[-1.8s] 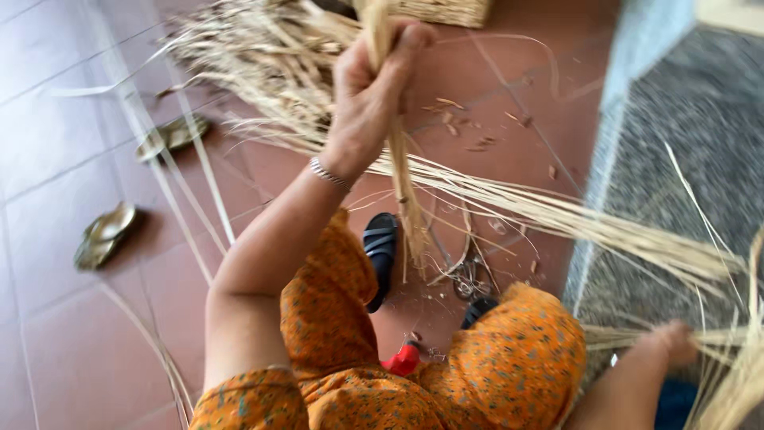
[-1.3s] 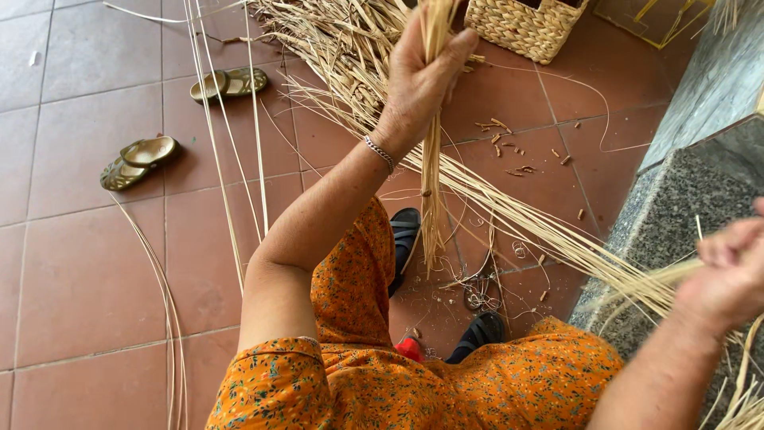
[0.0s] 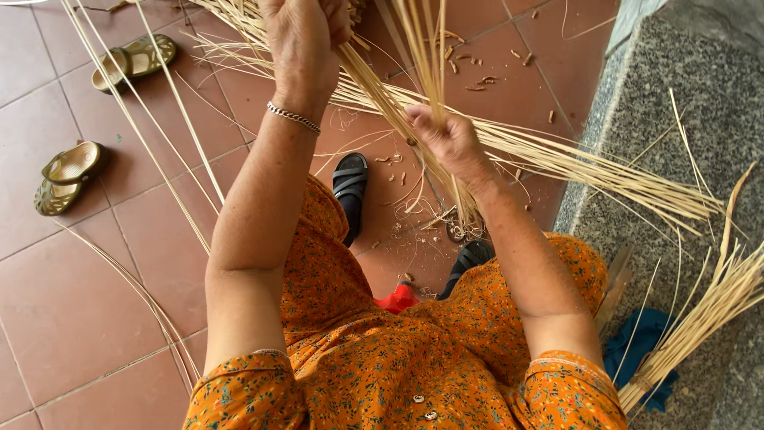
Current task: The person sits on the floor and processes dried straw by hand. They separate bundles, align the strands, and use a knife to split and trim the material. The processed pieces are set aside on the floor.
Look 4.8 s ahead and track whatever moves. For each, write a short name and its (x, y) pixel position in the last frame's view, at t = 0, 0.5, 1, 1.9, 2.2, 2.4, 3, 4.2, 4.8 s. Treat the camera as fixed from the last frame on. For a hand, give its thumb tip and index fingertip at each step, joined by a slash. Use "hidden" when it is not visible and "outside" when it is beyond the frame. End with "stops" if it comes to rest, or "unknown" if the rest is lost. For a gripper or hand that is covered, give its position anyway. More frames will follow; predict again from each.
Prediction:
tied straw bundle: (358, 72) (452, 98) (487, 97) (437, 66) (473, 95) (507, 104) (473, 78) (397, 28) (420, 22)
small bunch of loose straw strands: (432, 78) (488, 70) (545, 78) (603, 94) (647, 106) (685, 113) (587, 98) (527, 70) (441, 51)
left hand: outside/(311, 17) (400, 41)/(377, 10) (462, 152)/(466, 153) (444, 128)/(443, 126) (449, 156)/(445, 174) (446, 185)/(445, 190) (458, 162)/(457, 162) (434, 90)/(439, 79) (455, 92)/(460, 84)
right hand: (421, 119)/(408, 116) (448, 100)/(439, 107) (518, 69)/(501, 64) (659, 54)/(627, 54) (725, 66)/(709, 62) outside/(743, 76) (608, 69)/(582, 74) (518, 97)/(493, 96) (454, 114)/(454, 101)

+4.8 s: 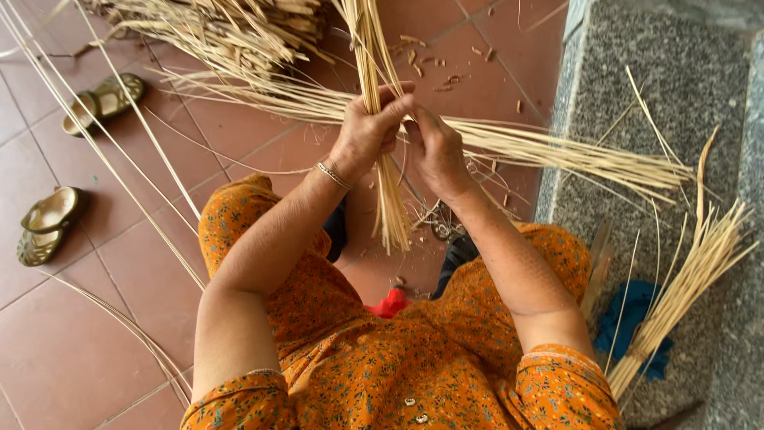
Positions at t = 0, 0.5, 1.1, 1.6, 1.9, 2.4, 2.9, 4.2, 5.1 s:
tied straw bundle: (363, 42) (302, 60) (320, 71) (317, 64) (326, 56) (278, 57) (320, 66) (363, 68) (297, 64)
small bunch of loose straw strands: (388, 66) (370, 87) (382, 76) (372, 82) (363, 71) (337, 72) (354, 70) (397, 88) (357, 81)
left hand: (404, 101)/(411, 94) (329, 47)/(339, 55) (369, 88)/(368, 64) (363, 67)/(369, 68) (366, 69)/(370, 84) (334, 60)/(338, 60) (375, 84)/(385, 88) (410, 117)/(402, 128) (334, 54)/(341, 65)
right hand: (410, 121)/(408, 109) (415, 141)/(408, 147) (413, 138)/(401, 151) (407, 147)/(397, 151) (415, 135)/(395, 150) (492, 108)/(440, 106) (481, 104)/(440, 109) (433, 142)/(435, 145) (453, 138)/(446, 138)

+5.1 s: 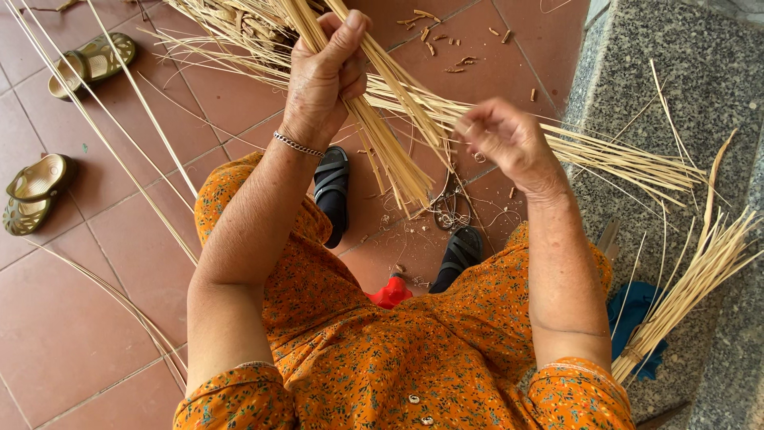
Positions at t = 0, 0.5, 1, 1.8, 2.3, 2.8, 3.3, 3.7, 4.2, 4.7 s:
tied straw bundle: (310, 30) (317, 22) (321, 21) (307, 22) (312, 25) (277, 15) (273, 16) (289, 17) (303, 18) (317, 21)
small bunch of loose straw strands: (376, 54) (385, 48) (390, 47) (387, 52) (387, 51) (369, 43) (369, 46) (374, 49) (381, 53) (390, 58)
left hand: (352, 21)/(359, 34) (368, 20)/(363, 36) (381, 28)/(375, 47) (368, 24)/(366, 42) (366, 25)/(365, 45) outside/(318, 22) (329, 3)/(318, 26) (343, 13)/(340, 34) (360, 17)/(355, 43) (371, 23)/(365, 48)
right hand: (476, 124)/(467, 124) (433, 147)/(434, 145) (439, 110)/(439, 107) (550, 95)/(504, 85) (543, 95)/(494, 85) (460, 127)/(461, 131) (462, 130)/(466, 145) (446, 128)/(454, 140) (465, 125)/(468, 126) (446, 129)/(448, 120)

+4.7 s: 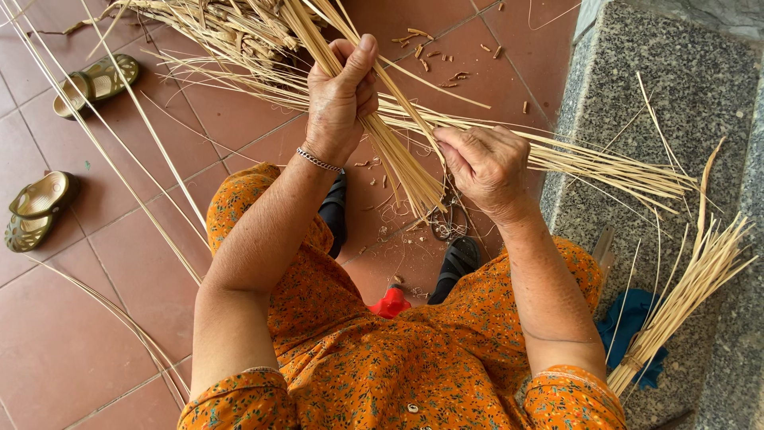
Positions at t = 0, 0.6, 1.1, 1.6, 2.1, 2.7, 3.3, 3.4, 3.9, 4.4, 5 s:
tied straw bundle: (313, 42) (314, 42) (316, 42) (310, 36) (322, 42) (340, 41) (365, 70) (360, 71) (343, 59) outside (546, 102)
small bunch of loose straw strands: (382, 74) (382, 76) (382, 74) (379, 72) (394, 80) (395, 79) (404, 83) (407, 95) (391, 89) outside hidden
left hand: (363, 43)/(358, 66) (368, 46)/(359, 70) (368, 45)/(361, 68) (359, 38)/(354, 59) (388, 58)/(378, 80) (399, 67)/(385, 84) (407, 75)/(398, 89) (388, 64)/(390, 81) (369, 45)/(373, 60) (401, 55)/(413, 66) (462, 160)/(455, 152)
right hand: (437, 140)/(439, 132) (433, 145)/(435, 138) (431, 148)/(434, 143) (459, 140)/(461, 143) (538, 108)/(489, 90) (501, 107)/(468, 99) (422, 155)/(415, 157) (422, 160)/(415, 164) (417, 172)/(412, 176) (402, 179)/(406, 179) (520, 96)/(522, 47)

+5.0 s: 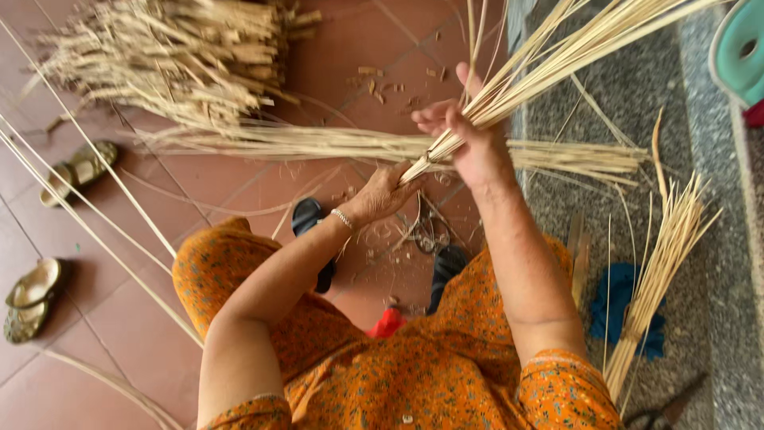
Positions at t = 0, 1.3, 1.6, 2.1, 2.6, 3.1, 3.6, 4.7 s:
tied straw bundle: (483, 113) (461, 126) (514, 113) (521, 122) (467, 140) (370, 201) (381, 178) (436, 153)
left hand: (424, 176)/(417, 170) (375, 186)/(362, 180) (343, 181)/(331, 166) (265, 157)/(310, 169) (168, 144)/(120, 100) (429, 193)/(409, 127) (419, 147)/(419, 171) (466, 158)/(456, 171)
right hand: (450, 114)/(450, 71) (446, 108)/(434, 139) (546, 81)/(522, 113) (576, 87)/(547, 119) (474, 116)/(446, 149) (323, 208)/(325, 232) (320, 213)/(322, 231) (331, 189)/(325, 195)

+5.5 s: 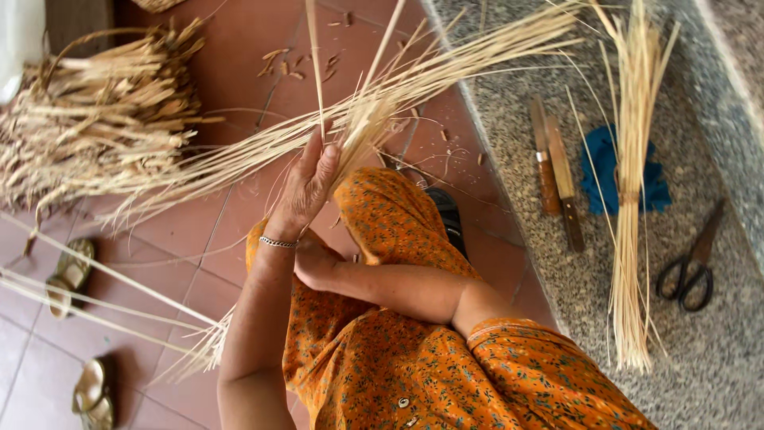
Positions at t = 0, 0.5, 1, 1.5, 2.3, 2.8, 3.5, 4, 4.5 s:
tied straw bundle: (328, 185) (321, 145) (295, 131) (285, 126) outside (346, 79) (368, 97) (370, 105) (373, 95)
single long straw strand: hidden hidden hidden hidden hidden (207, 104) (229, 150) (229, 169) (131, 243)
left hand: (329, 148)/(323, 129) (255, 245)/(262, 229) (287, 249)/(288, 256) (293, 232)/(293, 235) (157, 173)/(138, 119) (119, 195)/(116, 157) (103, 198)/(116, 176) (120, 195)/(146, 188) outside/(3, 277)
right hand: (282, 244)/(275, 246) (297, 144)/(288, 157) (282, 145)/(251, 127) (267, 179)/(255, 178) outside (374, 111)/(375, 107) (409, 131)/(410, 126) (406, 133)/(411, 133) (409, 123)/(411, 120)

